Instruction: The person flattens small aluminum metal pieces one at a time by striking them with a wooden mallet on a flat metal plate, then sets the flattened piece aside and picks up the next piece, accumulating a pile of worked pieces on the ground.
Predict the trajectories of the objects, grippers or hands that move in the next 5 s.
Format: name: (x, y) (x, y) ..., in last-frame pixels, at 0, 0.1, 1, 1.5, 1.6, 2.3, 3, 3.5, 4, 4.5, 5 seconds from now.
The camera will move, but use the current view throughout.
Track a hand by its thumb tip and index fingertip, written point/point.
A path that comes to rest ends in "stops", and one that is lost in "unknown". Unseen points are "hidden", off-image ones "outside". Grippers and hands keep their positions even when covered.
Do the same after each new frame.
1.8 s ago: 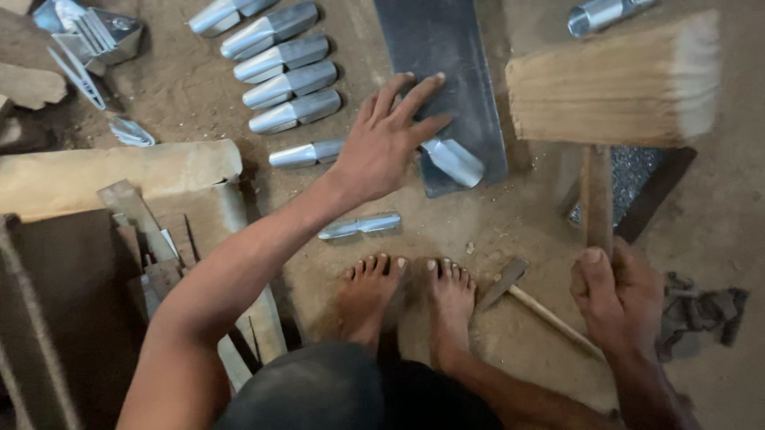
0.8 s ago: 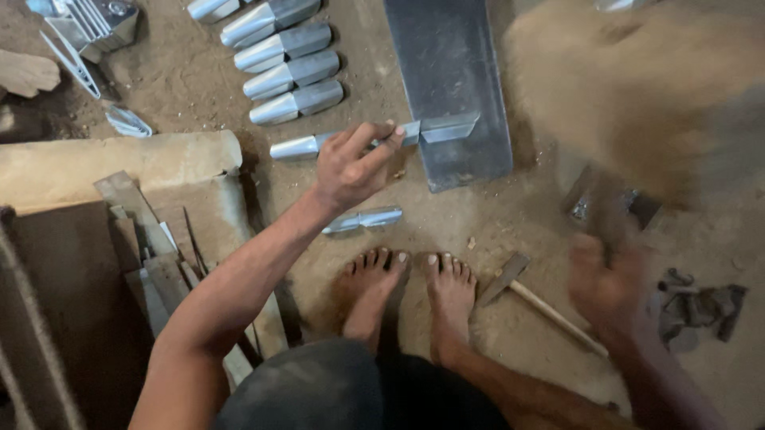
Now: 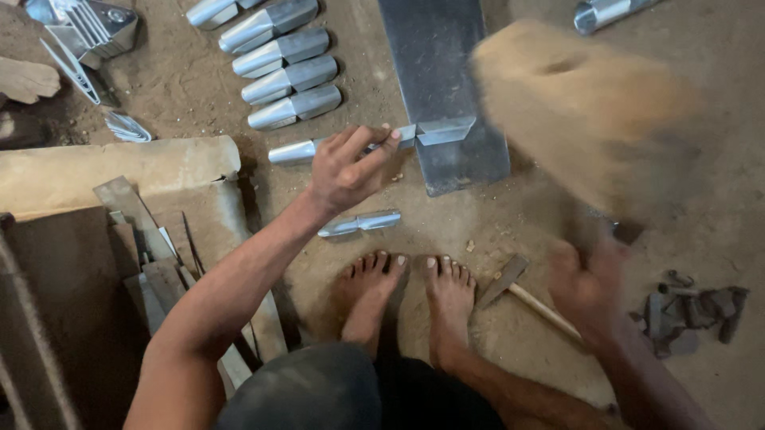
large wooden mallet: (586, 125) (512, 116) (500, 111) (536, 127) (575, 101) (615, 111) (528, 104) (561, 115) (629, 100) (582, 103) (575, 129)
notched aluminum piece: (416, 134) (416, 139) (413, 153) (416, 152) (413, 156) (423, 162) (436, 151) (438, 155) (439, 157) (417, 159) (324, 204)
left hand: (396, 146)/(396, 138) (401, 147)/(397, 137) (405, 161)/(403, 151) (407, 159)/(405, 148) (405, 162)/(403, 151) (399, 162)/(410, 142) (396, 155)/(407, 142) (399, 155)/(408, 142) (397, 156)/(408, 143) (395, 160)/(401, 145) (332, 199)/(325, 170)
right hand: (559, 242)/(570, 214) (553, 247)/(564, 236) (551, 245)/(559, 254) (553, 240)/(567, 215) (561, 235)/(567, 220) (584, 260)/(596, 253) (558, 245)/(566, 255) (553, 248)/(567, 236) (584, 246)/(586, 250) (573, 248)/(573, 242) (569, 260)/(552, 272)

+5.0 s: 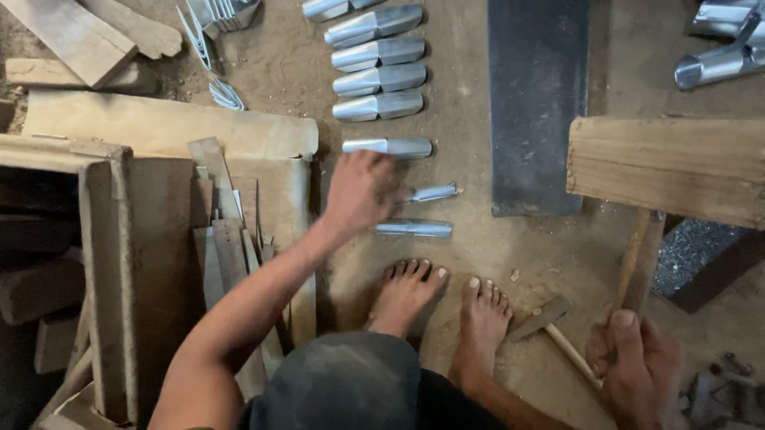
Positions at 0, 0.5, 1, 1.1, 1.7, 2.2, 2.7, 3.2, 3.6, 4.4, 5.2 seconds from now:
large wooden mallet: (661, 179) (683, 189) (694, 170) (669, 180) (681, 203) outside (595, 144) (611, 153) (678, 172) (652, 172) (622, 187)
notched aluminum piece: (415, 195) (472, 190) stops
notched aluminum piece: (387, 148) (390, 147) (544, 139) (534, 139) (524, 148) (510, 159) (507, 157) (507, 150) (502, 148) (504, 157) (501, 165)
left hand: (391, 198)/(392, 169) (384, 168)/(385, 136) (529, 166)/(524, 108) (518, 150)/(481, 87) (499, 170)/(485, 149) (472, 161)/(475, 157) (467, 154)/(475, 150) (466, 148)/(473, 144) (464, 147)/(465, 145) (476, 158)/(467, 178) (478, 167)/(463, 185)
right hand: (626, 312)/(603, 319) (637, 315)/(613, 320) (646, 311)/(647, 329) (630, 304)/(643, 302) (624, 307)/(623, 319) (669, 312)/(663, 317) (615, 291)/(627, 293) (622, 293)/(637, 288) (627, 278)/(625, 274) (625, 289)/(630, 286) (617, 304)/(622, 296)

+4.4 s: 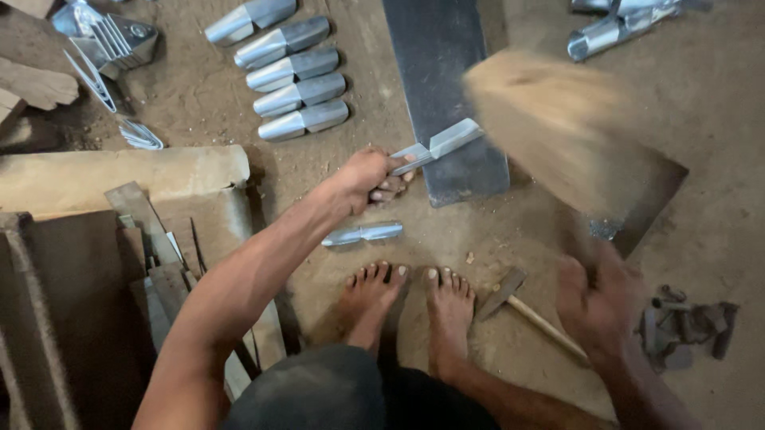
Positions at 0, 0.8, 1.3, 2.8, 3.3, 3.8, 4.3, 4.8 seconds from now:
large wooden mallet: (562, 141) (541, 159) (514, 153) (542, 116) (620, 122) (568, 145) (587, 152) (615, 206)
notched aluminum piece: (430, 150) (428, 160) (427, 159) (422, 146) (422, 149) (428, 163) (427, 159) (448, 162)
left hand: (409, 155)/(405, 176) (412, 164)/(402, 183) (409, 163)/(402, 183) (398, 147)/(391, 146) (402, 152)/(395, 166) (402, 164)/(397, 160) (404, 169)/(400, 164) (401, 208)/(400, 194)
right hand: (561, 251)/(566, 247) (557, 267)/(561, 258) (551, 267)/(560, 249) (566, 245)/(572, 242) (584, 265)/(584, 260) (568, 268)/(576, 264) (552, 274)/(560, 276) (463, 275)/(481, 264)

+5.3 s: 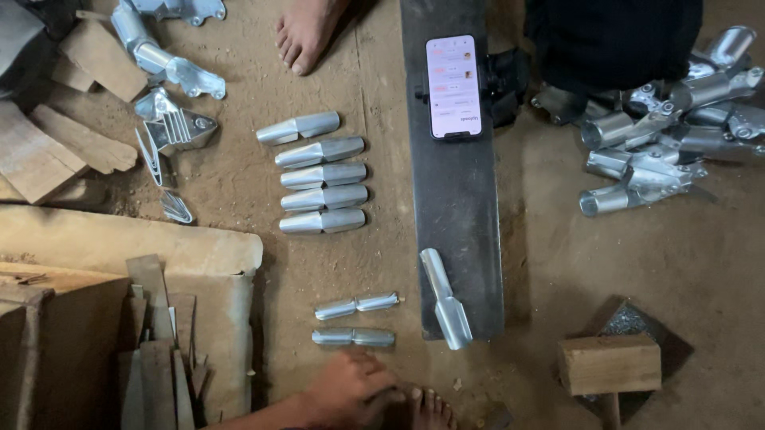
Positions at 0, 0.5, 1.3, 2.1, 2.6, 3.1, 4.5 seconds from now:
large wooden mallet: (610, 368) (608, 360) (573, 293) (497, 284) (527, 299) (560, 308) (585, 346)
notched aluminum piece: (445, 299) (445, 295) (436, 296) (431, 297) (428, 296) (432, 291) (433, 289)
left hand: (396, 400)/(389, 387) (394, 295)/(436, 267) (405, 319)/(418, 303) (404, 318)/(415, 303) (403, 311)/(413, 301) (398, 310)/(414, 295) (417, 304)/(410, 293)
right hand: (416, 383)/(430, 368) outside/(605, 428) outside (529, 415)/(554, 419) (537, 414)/(564, 413) (540, 418)/(556, 413) outside/(563, 426)

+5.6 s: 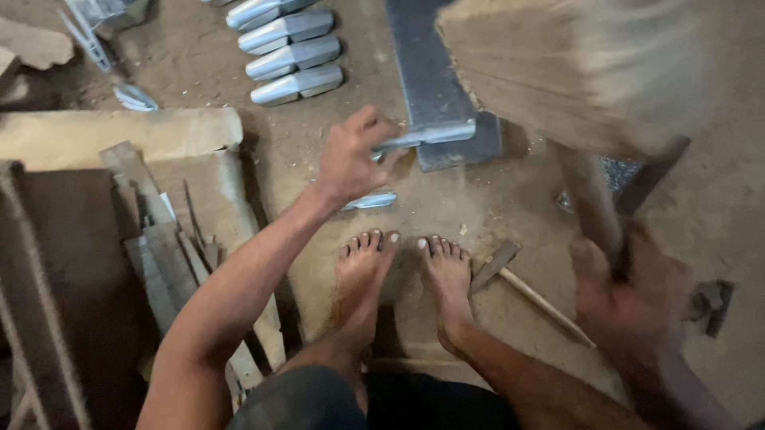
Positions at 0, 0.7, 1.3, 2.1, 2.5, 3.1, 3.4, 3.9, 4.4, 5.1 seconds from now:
large wooden mallet: (580, 78) (565, 73) (576, 89) (569, 61) (640, 164) (625, 210) stops
notched aluminum piece: (422, 135) (421, 130) (419, 120) (420, 126) (352, 151) (336, 174) stops
left hand: (402, 151)/(401, 130) (401, 145)/(403, 128) (403, 137)/(395, 131) (398, 142)/(399, 127) (339, 178)/(339, 155) (244, 402)/(218, 335) (376, 336)/(396, 309) (340, 319)/(341, 306) (320, 407)/(304, 363) (321, 337)/(318, 324)
right hand: (572, 235)/(597, 219) (579, 227)/(590, 228) (569, 216)/(587, 202) (560, 215)/(579, 199) (605, 258)/(599, 277) (589, 149)/(623, 108) outside outside unknown

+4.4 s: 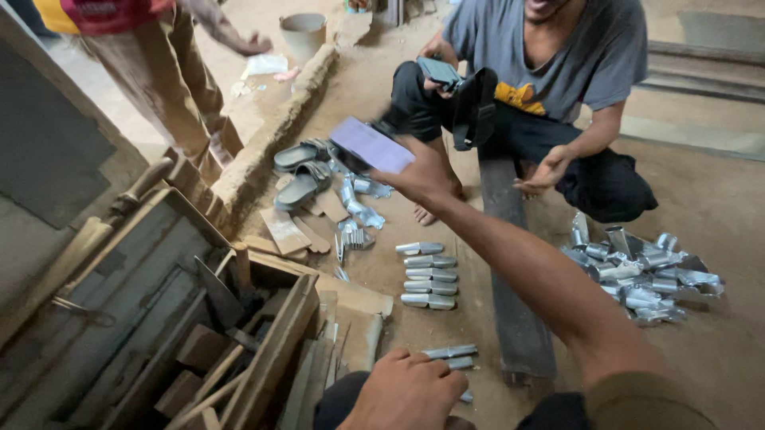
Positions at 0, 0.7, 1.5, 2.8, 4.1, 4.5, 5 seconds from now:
large wooden mallet: outside outside outside (690, 415) (644, 345) (608, 321) (606, 335)
notched aluminum piece: (428, 301) (428, 301) (428, 301) (520, 327) (509, 344) (508, 343) (501, 340)
smartphone with black strap mount: (371, 146) (253, 64) hidden hidden hidden hidden hidden
left hand: (451, 421)/(445, 396) (451, 394)/(448, 391) (427, 355)/(430, 335) (517, 338)/(515, 315) (492, 338)/(489, 342) (484, 338)/(489, 334) (482, 333)/(480, 331)
right hand: (373, 174)/(392, 141) (260, 103)/(284, 58) (483, 253)/(489, 218) outside outside (600, 392)/(608, 385) (612, 416)/(616, 407)

